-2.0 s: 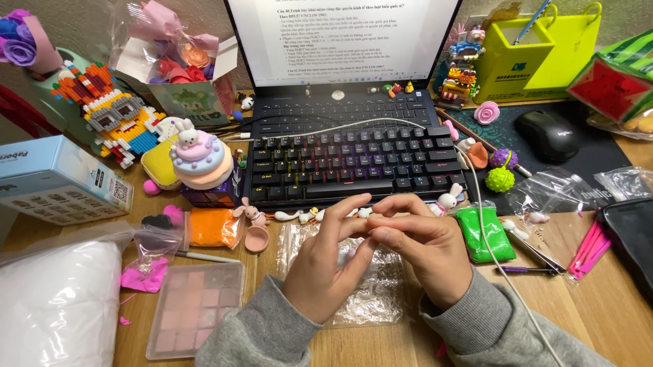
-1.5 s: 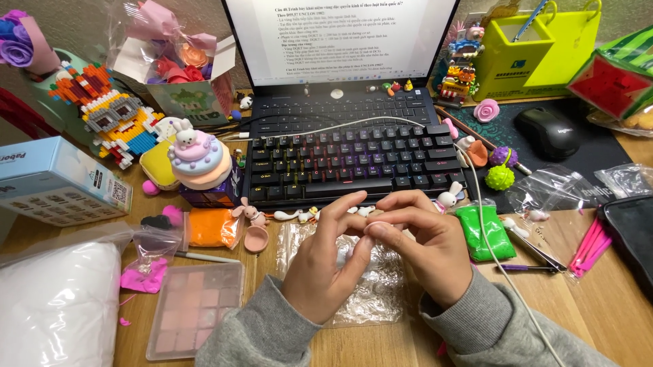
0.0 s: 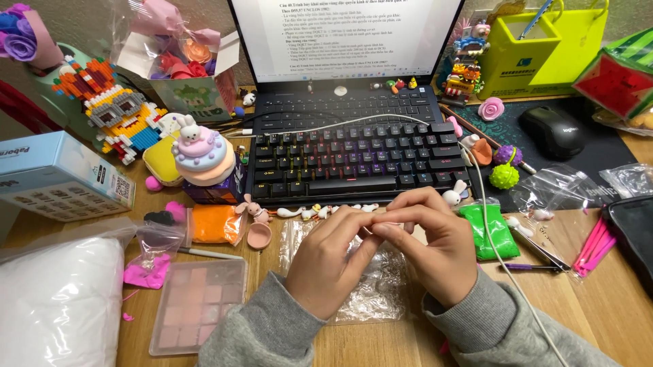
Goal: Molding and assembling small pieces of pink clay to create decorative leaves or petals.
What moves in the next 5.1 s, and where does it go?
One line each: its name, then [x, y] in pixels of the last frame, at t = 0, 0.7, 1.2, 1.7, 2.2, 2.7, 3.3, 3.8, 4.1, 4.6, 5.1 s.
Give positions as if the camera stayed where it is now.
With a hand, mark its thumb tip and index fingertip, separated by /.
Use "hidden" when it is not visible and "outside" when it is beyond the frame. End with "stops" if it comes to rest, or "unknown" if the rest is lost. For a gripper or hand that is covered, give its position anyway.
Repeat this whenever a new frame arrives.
pink clay petal: [386, 224] [377, 230] [375, 223] [375, 223] [398, 207] [406, 200] [423, 187] [391, 220] [383, 229] stops
pink clay rose: hidden hidden hidden hidden [357, 257] [360, 264] [374, 255] [358, 194] [371, 203] [372, 209] [373, 213]
left hand: [380, 235]/[384, 223] [370, 230]/[376, 240] [381, 235]/[384, 237] [373, 231]/[381, 235] [334, 252]/[364, 242] [354, 260]/[358, 254] [371, 261]/[367, 245] [352, 212]/[360, 193] [366, 221]/[374, 200] [367, 223]/[379, 211] [374, 230]/[379, 220]
right hand: [378, 227]/[377, 218] [397, 214]/[377, 218] [384, 222]/[381, 222] [381, 224]/[370, 212] [393, 213]/[390, 214] [404, 204]/[400, 211] [422, 190]/[410, 195] [388, 227]/[386, 219] [390, 227]/[374, 235] [390, 231]/[378, 238] [381, 238]/[385, 233]

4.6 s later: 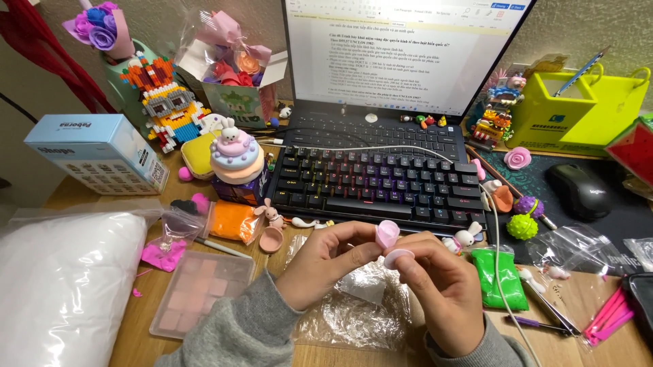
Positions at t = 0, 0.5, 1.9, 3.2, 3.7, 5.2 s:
pink clay rose: [387, 234] [387, 238] [387, 241] [397, 248] [395, 255] [363, 239]
left hand: [381, 247]/[393, 237] [385, 255]/[392, 246] [388, 259]/[391, 248] [383, 252]/[406, 262] [377, 253]/[403, 256] [351, 218]/[382, 253]
right hand: [401, 259]/[388, 264] [391, 264]/[396, 261] [397, 254]/[405, 253] [390, 263]/[417, 262] [377, 272]/[396, 250] [398, 279]/[413, 234]

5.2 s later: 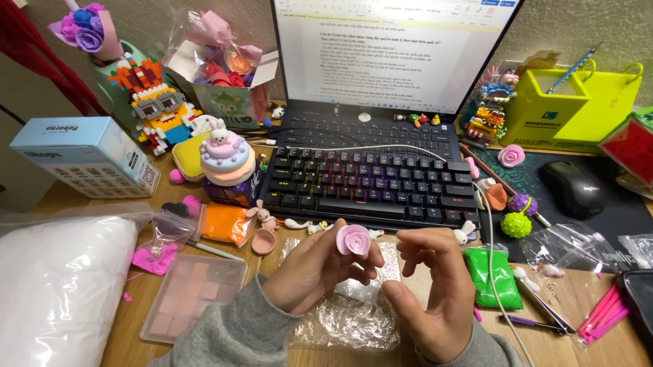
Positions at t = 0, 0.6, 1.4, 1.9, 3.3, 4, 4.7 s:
pink clay rose: [353, 241] [364, 238] [363, 233] [357, 231] [373, 250] [360, 228] [378, 288]
left hand: [341, 220]/[373, 255] [345, 221]/[376, 248] [343, 218]/[373, 240] [343, 219]/[364, 225] [355, 228]/[378, 252] [346, 219]/[366, 239] [383, 277]/[380, 275]
right hand: [388, 282]/[403, 235] [390, 277]/[384, 228] [375, 281]/[376, 234] [370, 279]/[375, 234] [364, 262]/[373, 231] [394, 259]/[420, 212] [401, 262]/[405, 238]

